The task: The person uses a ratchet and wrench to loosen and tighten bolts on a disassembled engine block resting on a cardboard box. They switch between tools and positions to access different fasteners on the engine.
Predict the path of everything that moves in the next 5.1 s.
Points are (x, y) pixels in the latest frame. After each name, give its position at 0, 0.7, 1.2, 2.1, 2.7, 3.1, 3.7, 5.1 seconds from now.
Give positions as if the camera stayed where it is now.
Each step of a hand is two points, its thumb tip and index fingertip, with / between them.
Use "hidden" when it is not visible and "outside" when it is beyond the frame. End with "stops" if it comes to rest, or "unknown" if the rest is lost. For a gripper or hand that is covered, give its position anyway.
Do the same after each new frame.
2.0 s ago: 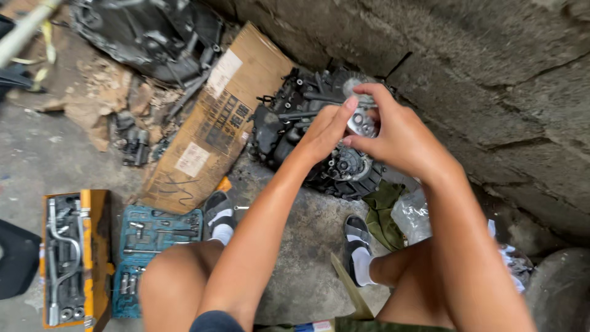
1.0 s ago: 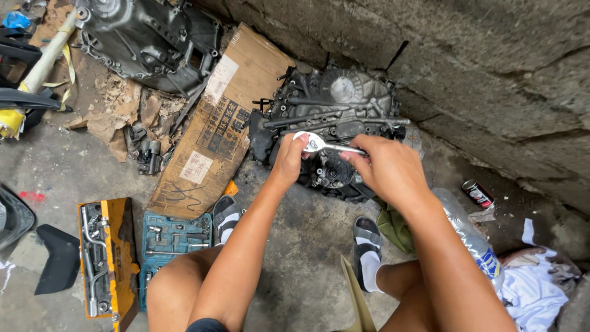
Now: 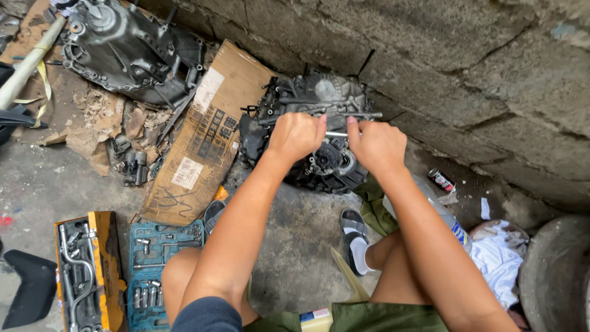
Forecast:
chrome ratchet wrench with socket extension: (336, 135) (343, 151) (343, 138) (332, 117) (319, 169) (332, 136) (357, 134) (347, 159)
left hand: (327, 116)/(314, 131) (331, 126)/(317, 138) (328, 119)/(317, 131) (317, 112)/(309, 127) (317, 136)/(307, 138) (316, 119)/(309, 128) (337, 121)/(326, 132) (335, 146)/(329, 150)
right hand: (349, 120)/(359, 138) (363, 140)/(365, 154) (367, 121)/(371, 134) (345, 85)/(349, 90) (318, 180)/(327, 181) (348, 121)/(359, 138) (379, 114)/(382, 132) (360, 146)/(367, 157)

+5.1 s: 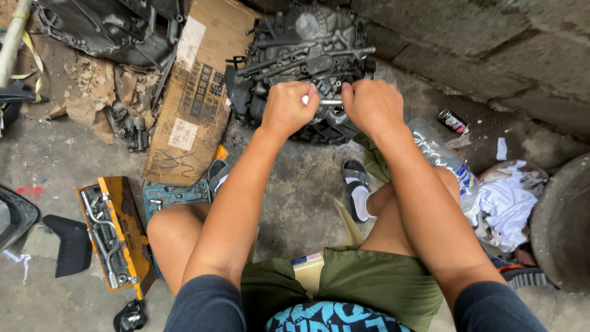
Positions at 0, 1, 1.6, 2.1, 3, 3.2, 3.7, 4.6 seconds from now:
chrome ratchet wrench with socket extension: (331, 102) (324, 113) (326, 101) (330, 97) (314, 67) (304, 67) (305, 120) (302, 55)
left hand: (315, 88)/(310, 94) (314, 108)/(312, 105) (320, 96)/(313, 96) (322, 94)/(323, 90) (311, 75)/(303, 81) (300, 78)/(292, 83) (300, 97)/(297, 97) (305, 65)/(296, 71)
right hand: (344, 86)/(354, 99) (341, 104)/(346, 130) (344, 86)/(351, 108) (346, 82)/(356, 101) (314, 40)/(327, 39) (308, 33)/(319, 37) (307, 138)/(320, 137) outside

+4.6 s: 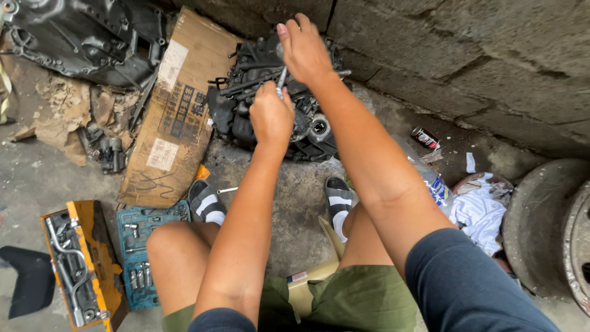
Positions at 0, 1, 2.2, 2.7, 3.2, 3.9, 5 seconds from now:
chrome ratchet wrench with socket extension: (282, 77) (300, 126) (301, 237) (312, 257) (298, 268) (296, 240) (321, 221)
left hand: (286, 88)/(276, 93) (294, 115)/(296, 111) (300, 218)/(299, 212) (289, 230)/(286, 226) (285, 247)/(285, 238) (288, 243)/(278, 236) (310, 222)/(312, 210)
right hand: (270, 10)/(277, 14) (303, 141)/(309, 130) (299, 210)/(296, 213) (285, 239)/(289, 238) (280, 244)/(284, 244) (278, 239)/(281, 237) (302, 217)/(307, 221)

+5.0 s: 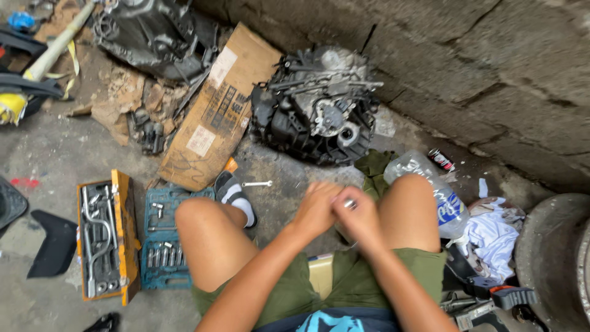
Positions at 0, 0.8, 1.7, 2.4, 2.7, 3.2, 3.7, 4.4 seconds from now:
chrome ratchet wrench with socket extension: (350, 207) (367, 120) (353, 97) (347, 93) (333, 73) (334, 65) (314, 70) (329, 47)
left hand: (339, 207)/(342, 196) (374, 245)/(379, 236) (373, 233)/(375, 228) (342, 223)/(348, 203) (343, 231)/(355, 214) (346, 229)/(355, 211) (349, 223)/(355, 210) (352, 224)/(359, 211)
right hand: (333, 200)/(338, 205) (355, 125)/(365, 130) (340, 99)/(348, 107) (336, 92)/(343, 101) (324, 75)/(328, 82) (321, 66)/(330, 74) (306, 68)/(314, 72) (318, 45)/(325, 52)

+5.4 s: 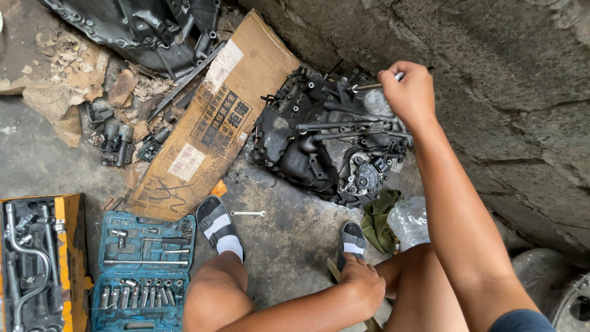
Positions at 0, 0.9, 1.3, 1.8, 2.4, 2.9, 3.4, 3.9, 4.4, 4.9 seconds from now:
chrome ratchet wrench with socket extension: (394, 78) (406, 69) (408, 51) (394, 35) (387, 46) (394, 45) (398, 42) (398, 39) (394, 35) (385, 43)
left hand: (365, 296)/(370, 277) (360, 298)/(368, 277) (358, 296)/(367, 274) (355, 264)/(350, 241) (357, 279)/(352, 257) (358, 275)/(359, 261) (355, 275)/(358, 261) (355, 276)/(358, 264) (358, 277)/(359, 262) (361, 234)/(355, 211)
right hand: (386, 72)/(390, 81) (399, 63)/(402, 70) (400, 47)/(403, 59) (388, 33)/(392, 33) (383, 44)/(387, 46) (388, 42)/(393, 49) (392, 42)/(395, 48) (391, 37)/(395, 45) (388, 38)/(393, 46) (375, 44)/(381, 47)

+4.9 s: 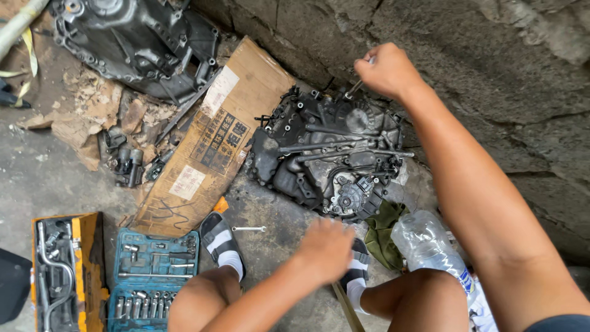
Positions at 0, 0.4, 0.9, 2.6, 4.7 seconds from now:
chrome ratchet wrench with socket extension: (369, 63) (362, 62) (417, 107) (389, 75) (410, 73)
left hand: (351, 255)/(346, 231) (368, 87)/(358, 34) (383, 30)/(401, 25) (386, 45)/(370, 53) (377, 46)/(372, 65)
right hand: (358, 65)/(366, 67) (352, 55)/(364, 53) (381, 44)/(391, 39) (407, 71)/(415, 81) (436, 99)/(446, 90)

